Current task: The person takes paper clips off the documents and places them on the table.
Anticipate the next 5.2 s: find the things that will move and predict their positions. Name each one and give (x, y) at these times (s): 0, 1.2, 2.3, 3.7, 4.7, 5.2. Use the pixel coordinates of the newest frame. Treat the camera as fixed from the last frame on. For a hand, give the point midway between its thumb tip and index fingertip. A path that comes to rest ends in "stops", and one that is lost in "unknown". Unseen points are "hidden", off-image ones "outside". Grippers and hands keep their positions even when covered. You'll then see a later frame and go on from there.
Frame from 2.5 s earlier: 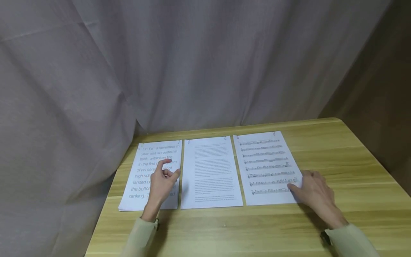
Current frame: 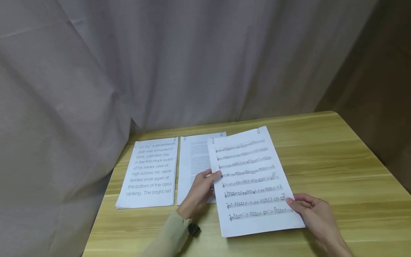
sheet music document: (250, 180) (245, 196) (242, 205) (240, 205) (236, 200) (236, 200)
red paper clip: (258, 131) (257, 144) (258, 153) (276, 150) (290, 154) (289, 154)
red paper clip: (213, 141) (207, 149) (208, 156) (208, 156) (203, 154) (203, 154)
left hand: (229, 170) (226, 185) (226, 193) (224, 195) (219, 191) (219, 191)
right hand: (294, 196) (287, 182) (263, 154) (281, 149) (295, 152) (294, 152)

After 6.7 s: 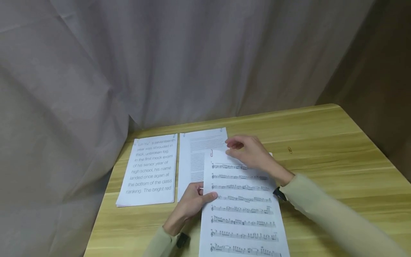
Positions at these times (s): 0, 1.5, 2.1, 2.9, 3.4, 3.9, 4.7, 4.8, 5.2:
red paper clip: (211, 153) (215, 153) (216, 153) (219, 148) (241, 142) (272, 143) (293, 148) stops
right hand: (233, 147) (220, 154) (221, 154) (225, 149) (245, 143) (277, 143) (300, 146) stops

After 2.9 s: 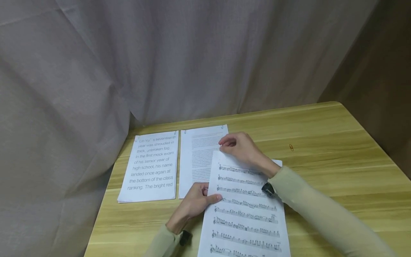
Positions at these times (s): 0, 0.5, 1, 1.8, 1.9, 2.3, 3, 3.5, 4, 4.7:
sheet music document: (247, 206) (242, 204) (239, 203) (239, 203) (239, 202) (239, 202) (238, 196) (245, 176) (251, 167) (265, 153)
red paper clip: (221, 146) (243, 140) (274, 140) (295, 145) stops
left hand: (230, 194) (227, 192) (224, 191) (224, 191) (224, 190) (224, 190) (223, 187) (228, 167) (234, 159) (213, 154)
right hand: (227, 146) (247, 140) (278, 141) (301, 143) (301, 144) (299, 144) (300, 142) (283, 166) (287, 177) (299, 164)

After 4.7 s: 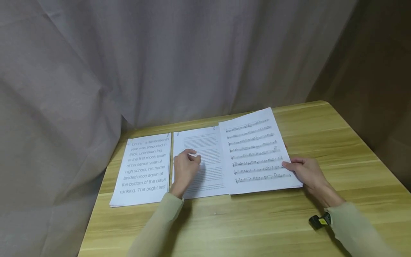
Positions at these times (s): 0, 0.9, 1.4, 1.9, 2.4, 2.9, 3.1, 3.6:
blue paper clip: (214, 128) (214, 128) (214, 128) (213, 129) (213, 130) (212, 130) (212, 130) (212, 120)
blue paper clip: (178, 133) (178, 133) (177, 130) (178, 127) (176, 128) (174, 130) (173, 129) (165, 127)
left hand: (205, 154) (187, 161) (182, 161) (181, 158) (180, 155) (181, 160) (180, 159) (177, 164)
right hand: (289, 162) (288, 160) (287, 162) (288, 165) (289, 164) (289, 163) (289, 161) (273, 149)

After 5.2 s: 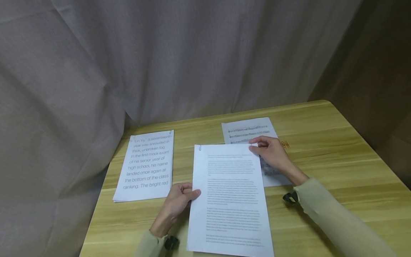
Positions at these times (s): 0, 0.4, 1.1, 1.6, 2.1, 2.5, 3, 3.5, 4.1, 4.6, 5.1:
blue paper clip: (251, 145) (254, 145) (275, 142) (293, 141) (290, 142) stops
blue paper clip: (200, 148) (201, 148) (198, 147) (197, 146) (197, 146) (197, 146) (199, 145) (206, 147) (211, 149) stops
left hand: (208, 189) (209, 189) (206, 188) (205, 188) (205, 187) (204, 187) (206, 187) (210, 191) (212, 195) stops
right hand: (255, 146) (260, 145) (281, 140) (299, 139) (296, 139) (296, 140) (292, 129) (244, 137) (217, 149) stops

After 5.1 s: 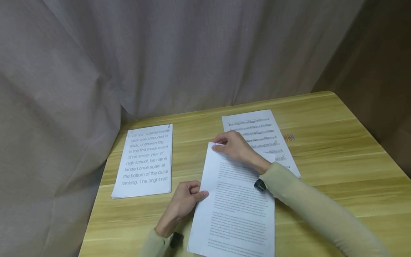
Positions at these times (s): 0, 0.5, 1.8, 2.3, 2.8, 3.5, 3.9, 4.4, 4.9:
small-print text document: (236, 198) (237, 199) (233, 198) (223, 191) (211, 176) (199, 162) (195, 156) (197, 154) (199, 154)
blue paper clip: (214, 144) (216, 144) (233, 133) (272, 128) (293, 130) (295, 134) stops
left hand: (215, 191) (217, 191) (212, 191) (203, 183) (193, 173) (180, 160) (177, 153) (180, 150) (182, 150)
right hand: (219, 144) (221, 144) (239, 135) (276, 128) (298, 129) (301, 133) (301, 133) (303, 132) (305, 134)

